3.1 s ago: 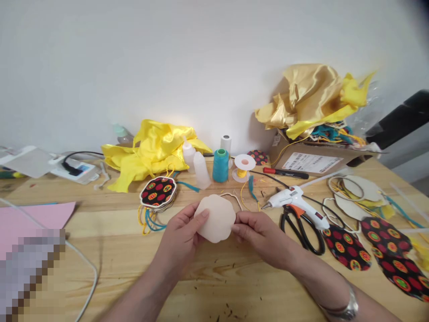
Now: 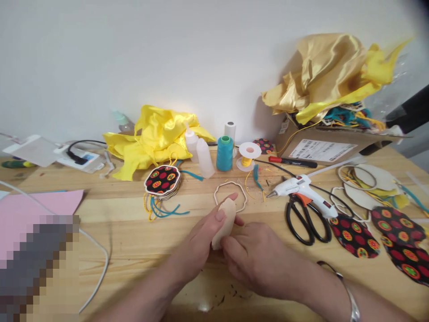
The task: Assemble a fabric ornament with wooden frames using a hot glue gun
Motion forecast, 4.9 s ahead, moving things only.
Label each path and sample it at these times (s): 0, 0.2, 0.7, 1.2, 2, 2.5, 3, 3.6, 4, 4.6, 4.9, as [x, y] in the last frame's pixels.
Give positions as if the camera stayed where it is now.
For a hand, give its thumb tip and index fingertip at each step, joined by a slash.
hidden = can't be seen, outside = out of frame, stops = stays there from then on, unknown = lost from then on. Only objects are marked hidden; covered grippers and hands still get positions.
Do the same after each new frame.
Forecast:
scalloped wooden panel: [225, 223] [226, 226] [225, 229] [231, 230] [252, 264] stops
small yellowish sandpaper scrap: hidden hidden [227, 252] [245, 200] [230, 221] [230, 210] [232, 215] [234, 217] [236, 225] [240, 240] [245, 258]
left hand: [221, 208]/[233, 199] [224, 208]/[239, 201] [221, 210]/[240, 203] [227, 209]/[238, 209] [225, 215]/[230, 223] [233, 213]/[238, 215] [236, 216]/[238, 226] [234, 221]/[238, 234] [238, 231]/[241, 246] [237, 241]/[243, 260] [237, 256]/[240, 277]
right hand: [230, 252]/[229, 256] [230, 257]/[231, 262] [239, 260]/[249, 274] [249, 199]/[241, 207] [231, 226]/[244, 251] [230, 216]/[234, 235] [237, 212]/[232, 210] [237, 209]/[242, 222] [235, 226]/[248, 241] [237, 230]/[247, 252] [242, 243]/[259, 267]

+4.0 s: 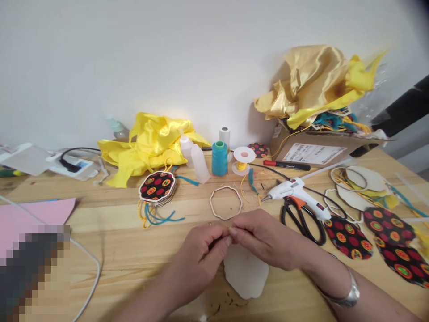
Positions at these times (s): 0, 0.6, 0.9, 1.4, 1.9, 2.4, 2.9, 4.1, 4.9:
small yellowish sandpaper scrap: [230, 230] [233, 246] [238, 265] [227, 225] [225, 218] [226, 221] [227, 222] [225, 218] [217, 210]
white hot glue gun: [296, 190] [296, 190] [296, 190] [296, 190] [296, 190] [295, 189] [306, 176] [298, 176] [298, 176]
teal tassel: [251, 180] [251, 180] [251, 180] [251, 180] [251, 180] [251, 180] [251, 180] [252, 175] [192, 194]
left hand: [233, 236]/[237, 252] [230, 248]/[236, 266] [230, 263]/[234, 285] [223, 227]/[231, 237] [221, 224]/[227, 226] [222, 226]/[229, 229] [224, 228]/[231, 231] [222, 225]/[228, 227] [216, 215]/[222, 216]
right hand: [230, 231]/[243, 246] [231, 236]/[241, 259] [234, 249]/[252, 273] [229, 219]/[231, 228] [257, 197]/[256, 202] [309, 201]/[307, 199] [307, 191]/[311, 202] [270, 182]/[259, 180] [247, 184]/[237, 179]

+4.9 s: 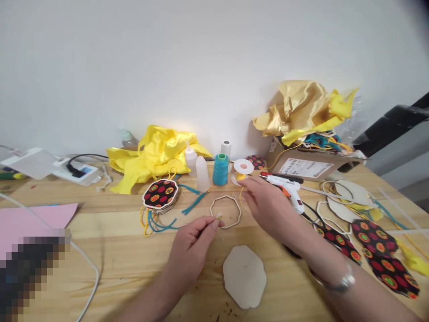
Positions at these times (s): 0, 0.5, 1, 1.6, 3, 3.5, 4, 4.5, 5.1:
small yellowish sandpaper scrap: [219, 218] [217, 218] [219, 219] [232, 235] [228, 229] [218, 220] [220, 224] [223, 223] [224, 222]
black scissors: [291, 224] [289, 224] [288, 230] [246, 221] [250, 218] [257, 228] [255, 236] stops
left hand: [219, 223]/[223, 224] [219, 221]/[220, 222] [218, 220]/[222, 221] [233, 239]/[241, 246] [229, 227]/[229, 231] [220, 219]/[218, 221] [220, 224]/[222, 222] stops
right hand: [247, 194]/[238, 189] [306, 241]/[296, 225] [268, 240]/[272, 241] [234, 234]/[239, 229] [232, 230]/[242, 224] [245, 245]/[259, 237] [240, 255]/[257, 243] [240, 258]/[260, 245] [240, 256]/[260, 248]

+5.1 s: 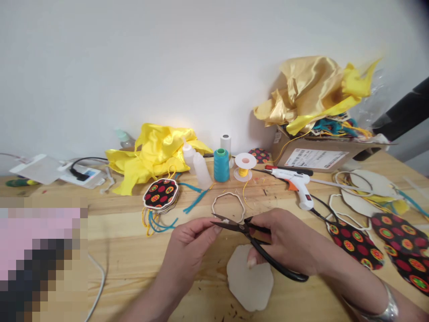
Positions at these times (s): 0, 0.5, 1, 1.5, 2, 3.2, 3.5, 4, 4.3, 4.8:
small yellowish sandpaper scrap: [225, 222] [224, 221] [224, 224] [226, 225] [235, 234] [212, 223] stops
black scissors: [258, 237] [258, 237] [259, 232] [260, 231] [256, 230] [246, 235] stops
left hand: [222, 225]/[226, 221] [221, 226]/[225, 224] [222, 225]/[223, 225] [226, 225]/[226, 228] [235, 233]/[240, 238] [210, 223]/[216, 220] [209, 224]/[216, 223] [210, 224]/[215, 227] stops
right hand: [243, 259]/[265, 248] [247, 256]/[264, 253] [255, 238]/[261, 246] [251, 244]/[262, 238] [237, 239]/[238, 231] [227, 247]/[246, 226] [230, 239]/[248, 232] [233, 237]/[250, 234] [231, 243]/[249, 235] [228, 251]/[248, 236]

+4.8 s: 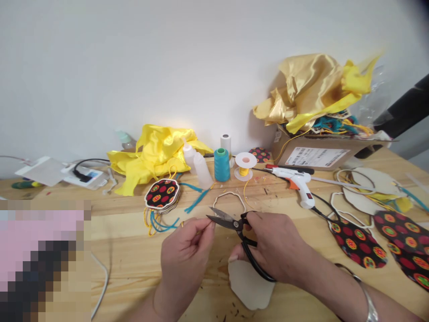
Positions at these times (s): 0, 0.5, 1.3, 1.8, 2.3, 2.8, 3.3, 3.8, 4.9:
small yellowish sandpaper scrap: [215, 222] [214, 222] [213, 215] [233, 228] [237, 226] [238, 231] [237, 234] [221, 223] [240, 248]
black scissors: [247, 236] [247, 235] [248, 234] [259, 214] [260, 211] [256, 215] [257, 216] [259, 229] [265, 231]
left hand: [211, 224]/[216, 228] [211, 225]/[216, 229] [210, 222]/[215, 223] [232, 227]/[235, 235] [221, 230]/[230, 219] [230, 238]/[242, 229] [232, 241]/[245, 236] [218, 228]/[224, 235] [239, 246]/[236, 258]
right hand: [229, 250]/[249, 235] [230, 245]/[250, 235] [235, 237]/[255, 236] [237, 230]/[246, 225] [239, 229]/[248, 225] [238, 237]/[245, 229] [240, 235]/[245, 230] [240, 252]/[254, 233] [242, 250]/[243, 238]

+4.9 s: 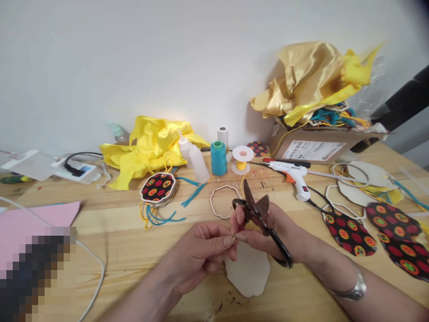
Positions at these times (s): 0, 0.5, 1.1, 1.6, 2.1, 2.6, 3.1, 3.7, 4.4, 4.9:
small yellowish sandpaper scrap: [235, 239] [232, 233] [213, 215] [217, 216] [217, 216] [217, 214] [238, 252] [216, 207] [232, 221] [235, 219]
black scissors: [260, 222] [259, 216] [242, 226] [240, 228] [240, 229] [240, 228] [251, 210] [254, 212] [256, 211] [256, 208]
left hand: [235, 237]/[232, 249] [231, 229]/[229, 235] [214, 214]/[210, 210] [218, 217]/[215, 215] [218, 217]/[214, 215] [217, 214]/[218, 211] [230, 233]/[244, 231] [220, 210]/[225, 206] [232, 217]/[239, 227] [234, 220]/[236, 227]
right hand: [237, 241]/[239, 230] [235, 232]/[239, 218] [226, 231]/[241, 218] [227, 230]/[240, 222] [230, 233]/[241, 225] [229, 232]/[244, 228] [235, 213]/[252, 218] [233, 213]/[247, 216] [235, 218]/[239, 214] [239, 215]/[240, 211]

